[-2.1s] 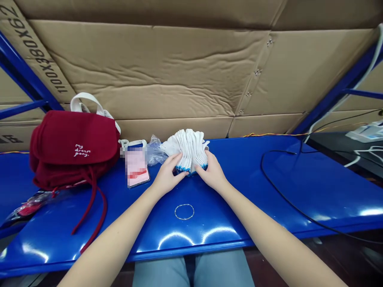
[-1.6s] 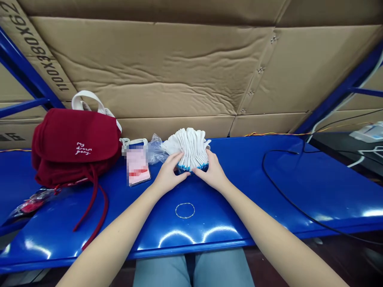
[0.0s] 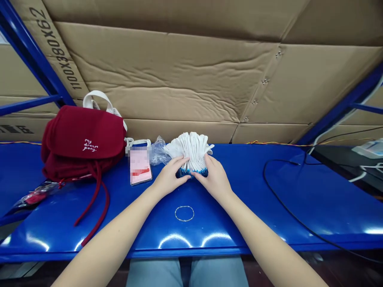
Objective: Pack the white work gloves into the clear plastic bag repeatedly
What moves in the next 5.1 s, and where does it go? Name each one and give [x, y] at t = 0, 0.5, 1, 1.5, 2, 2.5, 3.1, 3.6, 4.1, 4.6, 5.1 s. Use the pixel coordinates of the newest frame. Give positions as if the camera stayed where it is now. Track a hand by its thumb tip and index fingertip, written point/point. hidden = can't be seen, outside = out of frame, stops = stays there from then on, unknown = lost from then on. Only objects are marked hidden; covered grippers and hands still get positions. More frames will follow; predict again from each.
thin rubber band: [184, 214] [184, 214] [184, 214] [184, 214] [184, 214] [184, 214] [181, 214] [228, 162] [227, 162] [218, 167] hidden
left hand: [189, 176]/[190, 159] [187, 172]/[190, 159] [183, 175]/[191, 160] [180, 172]/[191, 160] [186, 169]/[185, 161] [185, 170]/[183, 164] [182, 169]/[182, 163] [183, 168]/[181, 162] [183, 168]/[182, 162] [183, 169]/[182, 162] [183, 168]/[186, 164]
right hand: [193, 172]/[201, 154] [196, 171]/[202, 154] [187, 172]/[204, 153] [197, 170]/[204, 154] [195, 173]/[202, 153] [214, 159]/[216, 156] [184, 207]/[184, 210] [229, 156]/[234, 153] [223, 163]/[224, 155] [216, 158]/[218, 164] [189, 172]/[205, 152]

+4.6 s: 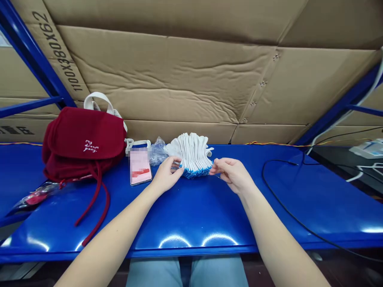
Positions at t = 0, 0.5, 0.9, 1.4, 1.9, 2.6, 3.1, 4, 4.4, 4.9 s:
bundle of white work gloves with blue cuffs: [192, 154] [190, 152] [192, 146] [192, 146] [193, 147] [194, 152] [191, 154] [189, 154] [189, 151] [186, 147]
left hand: [183, 169]/[182, 163] [183, 168]/[186, 165] [195, 176]/[189, 160] [189, 169]/[187, 173] [182, 173]/[189, 173] [184, 149]/[183, 149] [180, 169]/[182, 166] [177, 169]/[176, 172] [192, 167]/[177, 148] [188, 162]/[165, 138]
right hand: [215, 158]/[217, 165] [189, 173]/[205, 153] [186, 160]/[211, 150] [185, 157]/[209, 152] [197, 158]/[213, 148] [192, 169]/[205, 147] [190, 172]/[203, 147] [190, 171]/[205, 150] [192, 170]/[203, 148] [187, 175]/[192, 150]

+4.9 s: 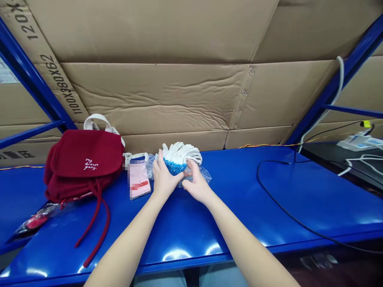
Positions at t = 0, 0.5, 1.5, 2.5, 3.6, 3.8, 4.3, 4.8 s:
bundle of white work gloves with blue cuffs: [180, 156] [180, 156] [191, 165] [228, 180] [207, 187] [207, 188] [207, 186] [211, 188]
clear plastic bag: [190, 175] [180, 178] [157, 166] [172, 169] [167, 171] [167, 169] [170, 174] [169, 167]
left hand: [183, 171]/[160, 150] [177, 163]/[153, 148] [187, 187]/[171, 155] [191, 172]/[190, 172] [175, 185]/[175, 181] [176, 180]/[175, 180] [178, 169]/[174, 159] [190, 170]/[194, 158]
right hand: [183, 184]/[186, 159] [187, 185]/[186, 177] [205, 168]/[206, 148] [228, 176]/[222, 165] [209, 187]/[196, 175] [207, 188]/[193, 172] [209, 190]/[187, 171] [205, 187]/[191, 167]

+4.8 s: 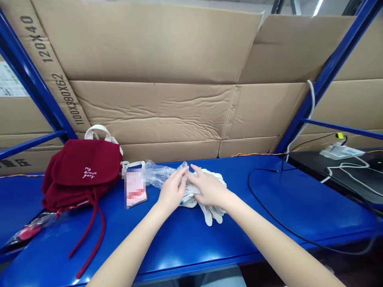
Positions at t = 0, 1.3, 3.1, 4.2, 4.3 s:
bundle of white work gloves with blue cuffs: [204, 195] [193, 185] [185, 164] [176, 179] [176, 177]
clear plastic bag: [165, 175] [173, 174] [184, 166] [179, 179] [179, 178]
left hand: [184, 178]/[187, 167] [178, 179]/[175, 180] [191, 196]/[190, 204] [215, 209]/[213, 206] [211, 200]/[211, 198]
right hand: [198, 194]/[185, 175] [187, 186]/[200, 159] [188, 165]/[198, 159] [197, 170]/[196, 171] [200, 169]/[198, 174]

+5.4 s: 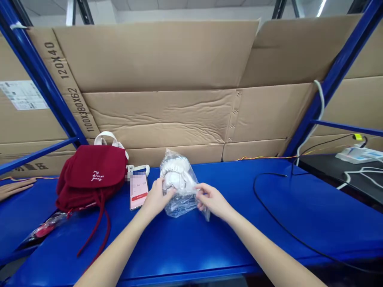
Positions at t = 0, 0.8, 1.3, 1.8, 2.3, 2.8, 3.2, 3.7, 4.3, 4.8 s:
clear plastic bag: [180, 184] [183, 180] [184, 184] [183, 181] [182, 181] [178, 177] [179, 178] [178, 175] [178, 176] [178, 172]
left hand: [174, 188]/[167, 178] [188, 199]/[185, 201] [185, 197]/[178, 196] [187, 189]/[176, 172] [182, 203]/[176, 193] [187, 193]/[188, 195] [184, 197]/[185, 189] [182, 192]/[179, 194] [183, 193]/[184, 189] [174, 194]/[174, 192]
right hand: [197, 196]/[193, 188] [192, 230]/[184, 212] [198, 186]/[199, 179] [195, 190]/[190, 185] [195, 199]/[200, 191] [182, 210]/[177, 203] [189, 188]/[186, 198] [187, 192]/[190, 193] [185, 204]/[186, 198] [185, 191]/[189, 191]

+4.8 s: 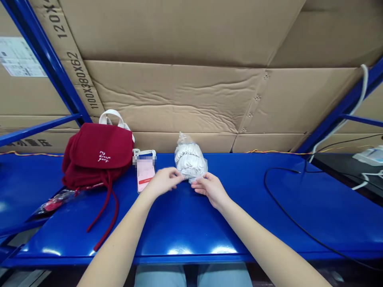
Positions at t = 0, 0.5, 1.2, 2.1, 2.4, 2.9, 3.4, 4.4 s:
left hand: [184, 181]/[184, 180] [181, 173]/[181, 175] [190, 180]/[178, 173] [201, 217]/[204, 189] [197, 211]/[201, 187] stops
right hand: [196, 180]/[200, 180] [198, 187]/[194, 190] [200, 182]/[199, 183] [193, 226]/[183, 196] [192, 220]/[184, 194] stops

